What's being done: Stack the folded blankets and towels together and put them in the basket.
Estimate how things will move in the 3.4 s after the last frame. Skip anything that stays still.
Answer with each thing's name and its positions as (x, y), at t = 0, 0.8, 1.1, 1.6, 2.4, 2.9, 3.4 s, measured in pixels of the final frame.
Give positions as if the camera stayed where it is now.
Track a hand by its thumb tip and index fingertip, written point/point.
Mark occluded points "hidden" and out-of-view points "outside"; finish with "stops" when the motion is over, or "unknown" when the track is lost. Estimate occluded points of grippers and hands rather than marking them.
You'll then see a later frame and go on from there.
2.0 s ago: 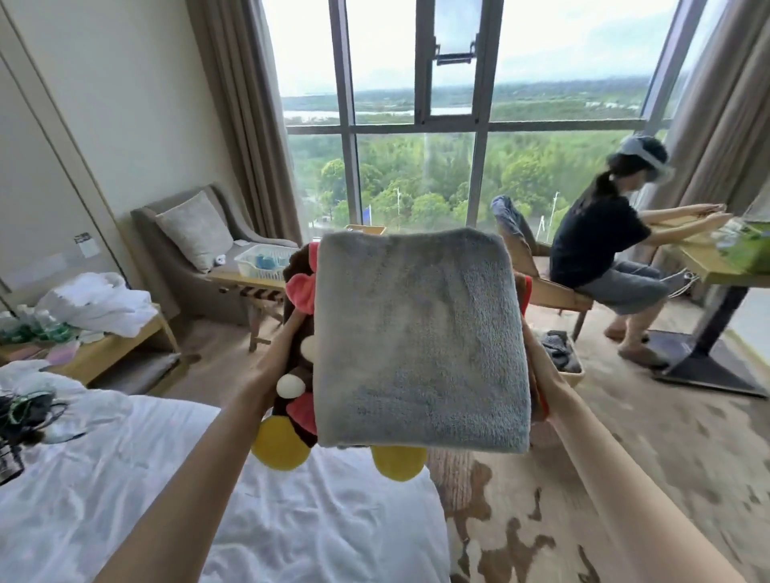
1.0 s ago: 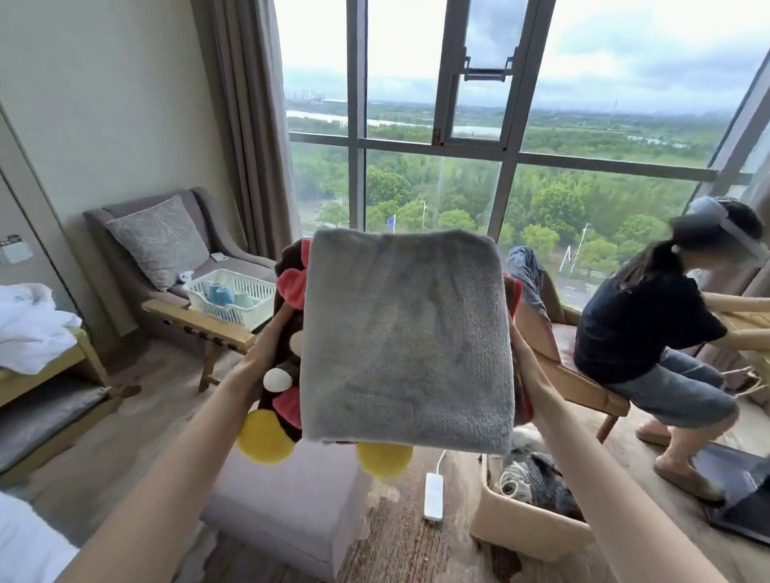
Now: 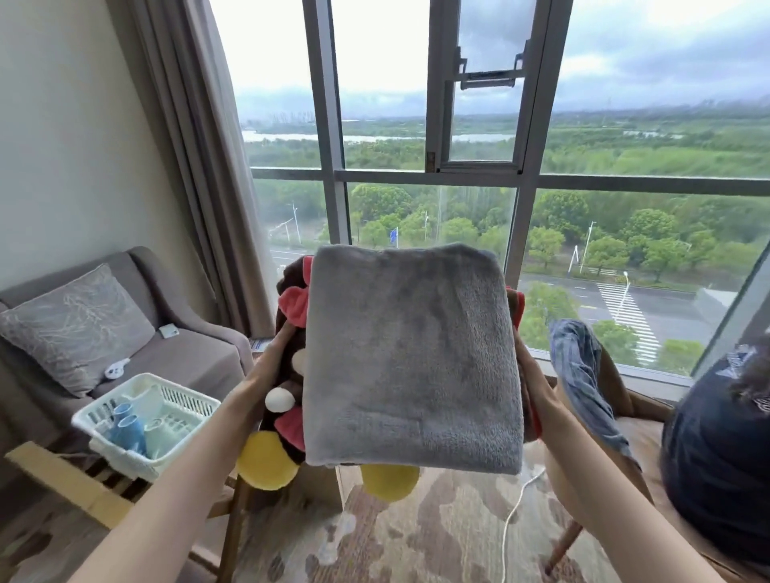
stack of folded gray towel and brown cartoon blanket: (404, 358) (365, 243) (377, 232) (378, 228) (361, 245) (351, 282) (345, 300)
left hand: (305, 314)/(327, 338) (319, 224)/(328, 236) (340, 216)/(345, 229) (347, 217)/(351, 226) (336, 237)/(342, 236) (331, 273)/(335, 274) (329, 291)/(332, 292)
right hand: (506, 329)/(474, 346) (408, 228)/(395, 241) (411, 220)/(401, 230) (404, 218)/(396, 229) (382, 240)/(376, 247) (375, 279)/(371, 288) (366, 299)/(363, 305)

